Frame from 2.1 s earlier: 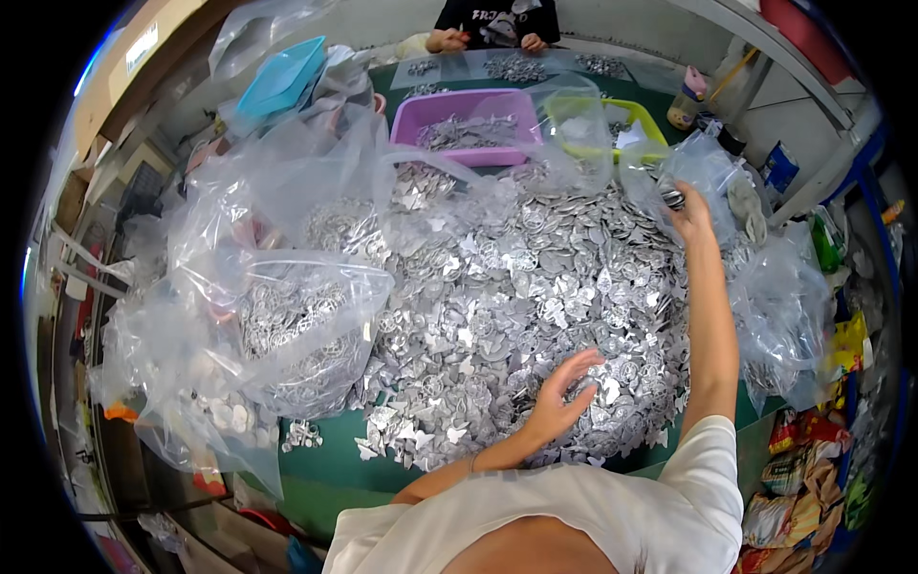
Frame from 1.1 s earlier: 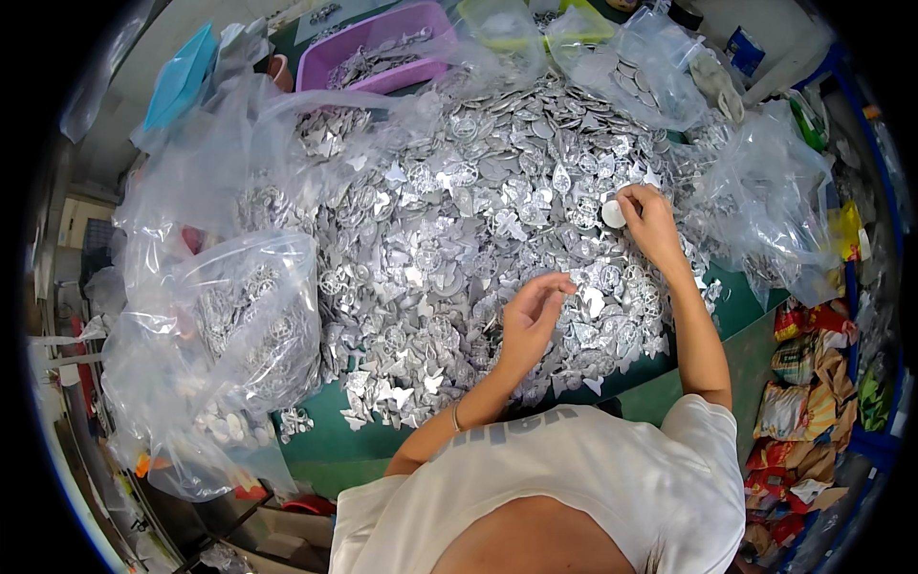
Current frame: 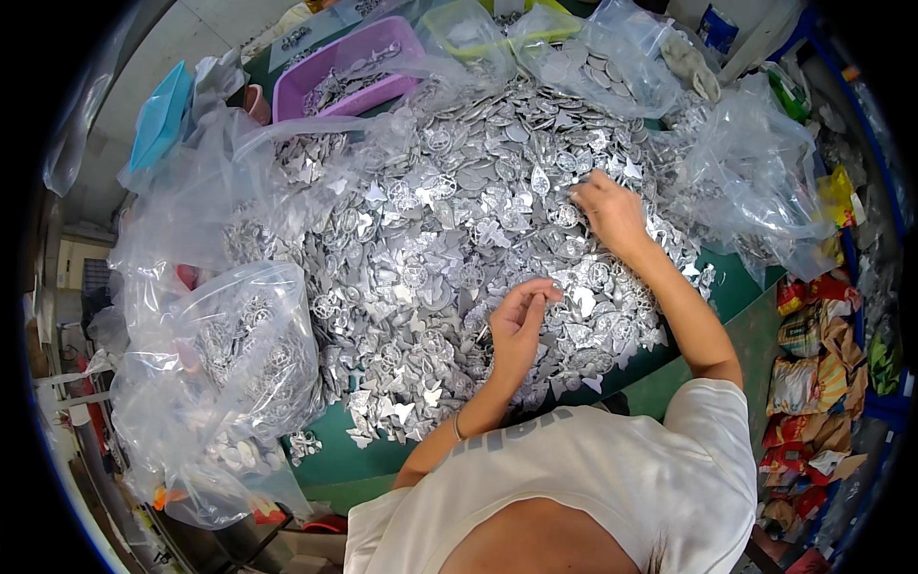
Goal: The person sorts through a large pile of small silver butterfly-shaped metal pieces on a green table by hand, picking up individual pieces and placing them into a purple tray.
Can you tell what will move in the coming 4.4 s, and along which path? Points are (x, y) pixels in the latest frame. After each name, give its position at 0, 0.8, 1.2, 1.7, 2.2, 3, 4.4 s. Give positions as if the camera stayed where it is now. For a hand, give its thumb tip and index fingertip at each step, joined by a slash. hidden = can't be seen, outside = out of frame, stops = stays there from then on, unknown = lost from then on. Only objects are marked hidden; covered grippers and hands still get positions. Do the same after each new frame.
round silver disc: (585, 201) (626, 196) (634, 207) (665, 240) (691, 272) (669, 285) (437, 427)
right hand: (576, 203)/(579, 187) (628, 196)/(627, 178) (641, 207)/(640, 199) (633, 205)/(632, 194) (678, 258)/(677, 250) (654, 278)/(655, 264) (533, 369)/(527, 364)

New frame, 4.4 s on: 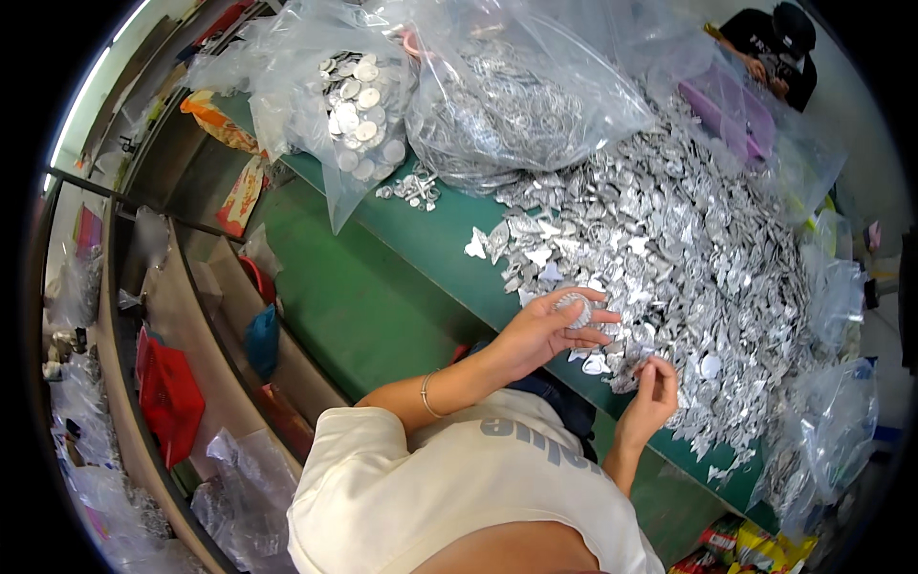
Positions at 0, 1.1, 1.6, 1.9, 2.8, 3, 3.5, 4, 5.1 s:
left hand: (578, 299)/(603, 296) (341, 99)/(331, 84) (539, 285)/(545, 262) (551, 299)/(557, 275) (560, 310)/(566, 299) (551, 293)/(554, 285) (571, 290)/(576, 281) (589, 328)/(600, 313) (583, 287)/(596, 276)
right hand: (650, 364)/(649, 357) (655, 366)/(655, 357) (631, 334)/(644, 326) (634, 320)/(644, 322) (585, 327)/(594, 315) (582, 327)/(590, 317) (581, 329)/(597, 308) (699, 350)/(706, 341) (714, 348)/(723, 344)

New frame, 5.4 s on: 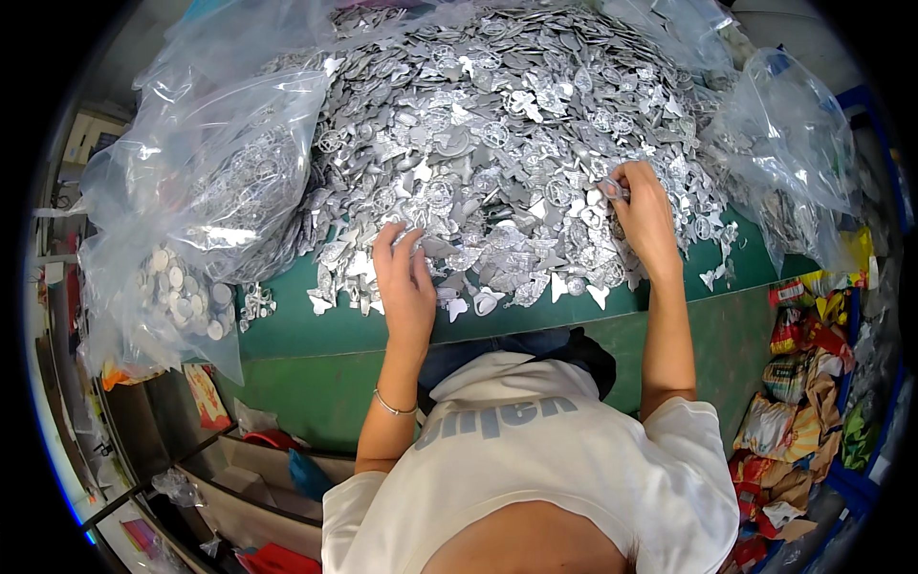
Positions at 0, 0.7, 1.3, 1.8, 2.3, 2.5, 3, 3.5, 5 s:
silver pull-tab shaped ring: (611, 188) (681, 206) (736, 253) (732, 263) (760, 275) (794, 287) (831, 135) hidden hidden
left hand: (419, 255)/(419, 234) (533, 260)/(534, 241) (623, 271)/(656, 241) (561, 188)/(573, 165) (592, 213)/(598, 173) (590, 208)/(592, 172) (601, 209)/(597, 174) (597, 212)/(604, 187) (655, 174)/(644, 147)
right hand: (609, 187)/(618, 180) (667, 191)/(654, 195) (726, 248)/(717, 239) (719, 252)/(717, 242) (752, 255)/(744, 244) (795, 269)/(790, 258) (837, 132)/(831, 133) (735, 203)/(738, 188) (654, 232)/(667, 222)

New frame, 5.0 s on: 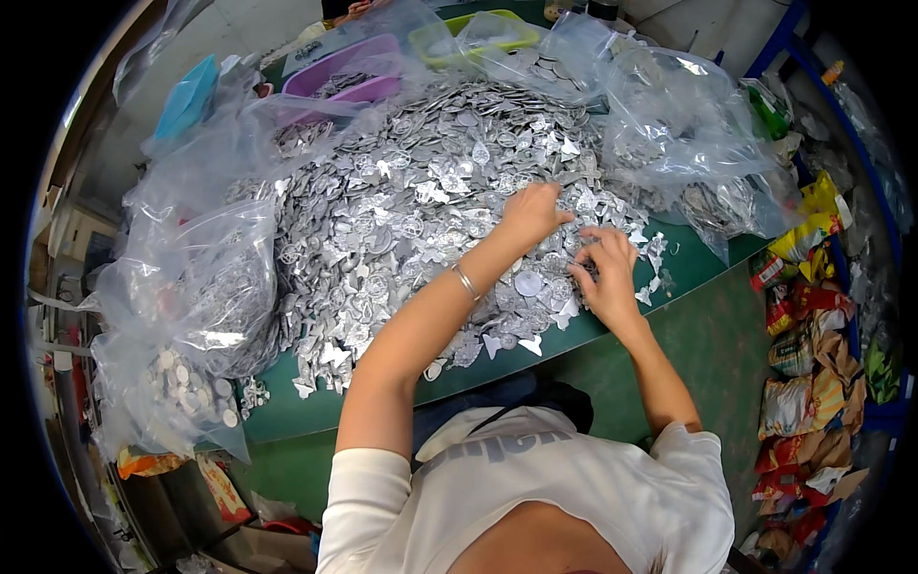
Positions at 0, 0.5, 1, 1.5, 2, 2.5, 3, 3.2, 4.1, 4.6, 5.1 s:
bunch of silver openwork pendants: hidden (520, 235) hidden hidden hidden hidden hidden hidden (403, 319) (420, 318) (437, 317)
small bunch of silver openwork pendants: hidden hidden (641, 262) (621, 271) (597, 281) (586, 267) (574, 253) (569, 247) (586, 284) (557, 321) (617, 299)
left hand: (570, 215)/(556, 194) (525, 209)/(532, 196) (513, 267)/(509, 246) (488, 252)/(491, 245) (504, 253)/(505, 242) (502, 216)/(495, 202) (476, 235)/(474, 212) (468, 270)/(478, 253) (410, 306)/(419, 292) (482, 326)/(479, 299) (490, 298)/(489, 283)
right hand: (578, 270)/(586, 256) (559, 277)/(570, 250) (638, 250)/(633, 243) (590, 261)/(594, 254) (592, 257)/(579, 248) (555, 232)/(559, 217) (559, 235)/(554, 230) (553, 221)/(537, 223) (560, 281)/(565, 277) (544, 330)/(553, 310) (621, 282)/(612, 279)

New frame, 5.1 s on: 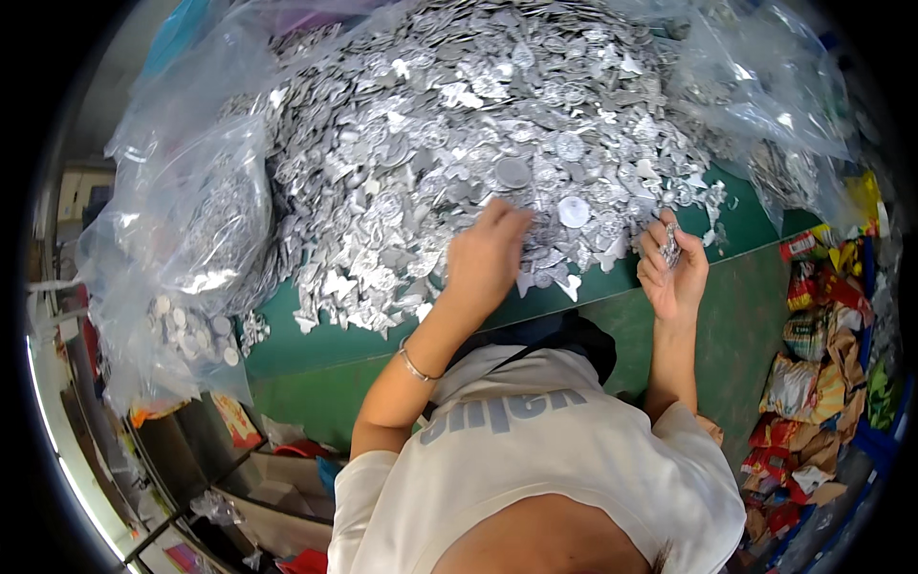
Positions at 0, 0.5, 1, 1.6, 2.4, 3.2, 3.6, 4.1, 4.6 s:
bunch of silver openwork pendants: (459, 245) (481, 245) (545, 264) (570, 193) (523, 274) (395, 346) (392, 341) (388, 337) (384, 326)
small bunch of silver openwork pendants: (670, 248) (724, 233) (727, 216) (727, 229) (524, 270) hidden hidden hidden hidden
left hand: (525, 227)/(526, 208) (479, 216)/(485, 198) (574, 269)/(581, 245) (593, 193)/(595, 201) (504, 237)/(533, 228) (373, 319)/(388, 311) (371, 318)/(388, 300) (359, 314)/(386, 298) (351, 310)/(374, 276)
right hand: (677, 230)/(667, 224) (710, 209)/(703, 212) (704, 196)/(707, 201) (741, 198)/(729, 197) (500, 285)/(504, 236) (409, 206)/(392, 183) (375, 209)/(376, 194) (359, 219)/(358, 206) (368, 215)/(357, 204)

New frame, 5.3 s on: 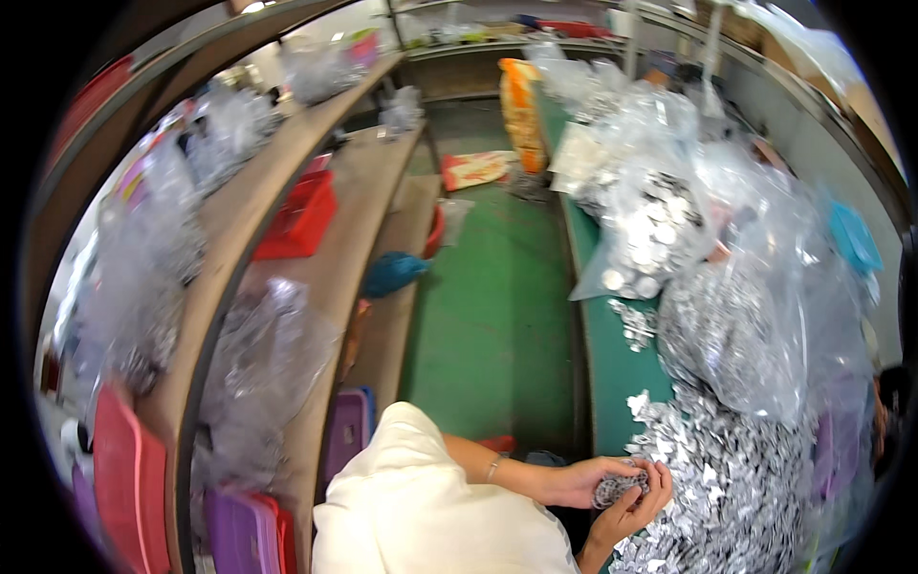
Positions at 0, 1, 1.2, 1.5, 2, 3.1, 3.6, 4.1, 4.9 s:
bunch of silver openwork pendants: (620, 488) (613, 419) (611, 406) (625, 309) (804, 257) hidden hidden hidden hidden
grey rimmed metal disc: outside outside outside outside outside outside outside (709, 534) outside
left hand: (634, 466)/(650, 468) (611, 417)/(619, 427) (619, 371)/(629, 383) (629, 274)/(641, 282) (814, 218)/(823, 237) (722, 505)/(741, 503) (660, 483)/(675, 497) (682, 496)/(705, 500) (683, 532)/(706, 531)
right hand: (637, 481)/(647, 467) (594, 432)/(613, 411) (627, 439)/(636, 421) (646, 475)/(645, 467) (650, 486)/(652, 477) (711, 508)/(739, 511) (683, 530)/(697, 526) (710, 539)/(720, 539) outside

